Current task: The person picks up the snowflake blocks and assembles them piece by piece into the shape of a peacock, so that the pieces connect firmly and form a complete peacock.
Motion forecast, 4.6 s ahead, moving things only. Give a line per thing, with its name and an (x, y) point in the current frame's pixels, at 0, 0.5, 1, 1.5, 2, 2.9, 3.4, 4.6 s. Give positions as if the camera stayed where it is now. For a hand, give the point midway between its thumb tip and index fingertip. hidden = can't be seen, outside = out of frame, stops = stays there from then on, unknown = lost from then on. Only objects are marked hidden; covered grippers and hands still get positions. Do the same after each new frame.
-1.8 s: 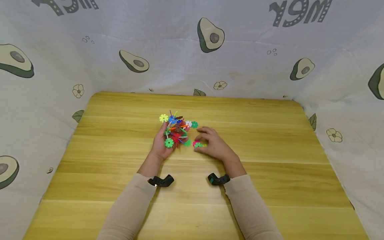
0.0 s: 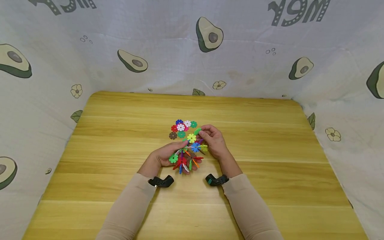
large multicolored snowflake block assembly: (188, 156) (187, 157) (187, 155) (188, 155) (188, 154) (188, 155) (188, 155) (171, 126)
light green snowflake block: (198, 132) (197, 135) (196, 132) (195, 132) (196, 132) (196, 133) (194, 133) (154, 116)
yellow snowflake block: (205, 148) (205, 148) (205, 148) (205, 146) (204, 144) (200, 136) (198, 136) hidden
left hand: (202, 146) (201, 146) (201, 146) (202, 146) (202, 149) (202, 147) (202, 149) (177, 119)
right hand: (207, 132) (206, 135) (207, 134) (211, 147) (210, 146) (210, 136) (208, 137) (203, 139)

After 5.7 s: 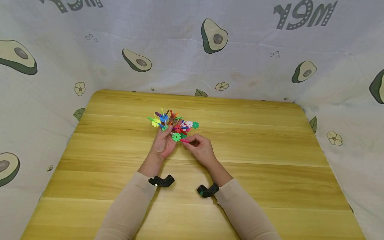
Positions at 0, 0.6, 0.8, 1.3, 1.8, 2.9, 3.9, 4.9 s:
left hand: (176, 119) (176, 118) (177, 118) (178, 120) (174, 118) (169, 116) (178, 121) (168, 118)
right hand: (191, 143) (191, 144) (190, 144) (190, 145) (195, 143) (194, 142) (191, 144) (196, 135)

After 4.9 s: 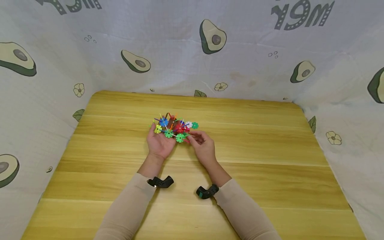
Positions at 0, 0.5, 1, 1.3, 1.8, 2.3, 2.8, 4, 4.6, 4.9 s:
large multicolored snowflake block assembly: (172, 127) (179, 129) (197, 129) (206, 129) (224, 129) (221, 128) (224, 129) stops
light green snowflake block: hidden hidden hidden (188, 136) (207, 132) stops
brown snowflake block: hidden hidden hidden hidden (174, 136) (173, 135) (169, 130) (175, 130) (177, 130) (170, 128)
left hand: (167, 118) (170, 119) (186, 125) (189, 127) (178, 126) (184, 134) (181, 130) (183, 132) (183, 131) (176, 128)
right hand: (195, 135) (201, 128) (217, 123) (228, 122) (246, 122) (233, 122) (187, 133) (188, 134) (188, 133) (192, 132)

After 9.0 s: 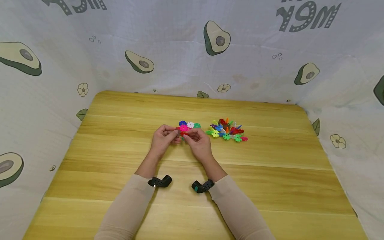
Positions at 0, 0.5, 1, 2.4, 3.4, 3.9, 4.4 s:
red snowflake block: (184, 133) (184, 132) (191, 129) (188, 130) (181, 123) stops
teal green snowflake block: (184, 139) (184, 139) (186, 138) (180, 131) (177, 128) (179, 130) (180, 130)
left hand: (183, 131) (183, 131) (194, 139) (188, 133) (183, 129) (183, 131) (185, 132)
right hand: (192, 135) (194, 133) (200, 129) (197, 129) (192, 134) stops

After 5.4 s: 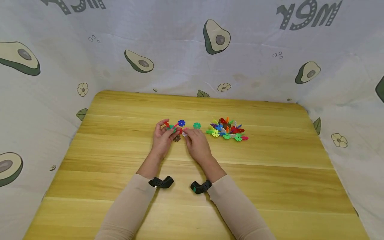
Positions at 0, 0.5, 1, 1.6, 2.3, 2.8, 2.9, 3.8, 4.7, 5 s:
red snowflake block: (167, 125) (169, 128) hidden hidden hidden (171, 136) (170, 136) hidden hidden hidden
white snowflake block: hidden hidden hidden hidden hidden (193, 136) (193, 136) (185, 133) stops
white snowflake block: (185, 133) (186, 130) (184, 131) (185, 132) (184, 133) (180, 126) (178, 126) (178, 128) stops
pink snowflake block: (176, 125) (174, 122) (174, 122) (175, 124) (174, 127) (166, 127) (166, 127) (166, 134) (171, 135) (171, 136)
left hand: (178, 124) (180, 128) (182, 130) (183, 132) (186, 134) (180, 127) (178, 127) (184, 127) (186, 129) (187, 129)

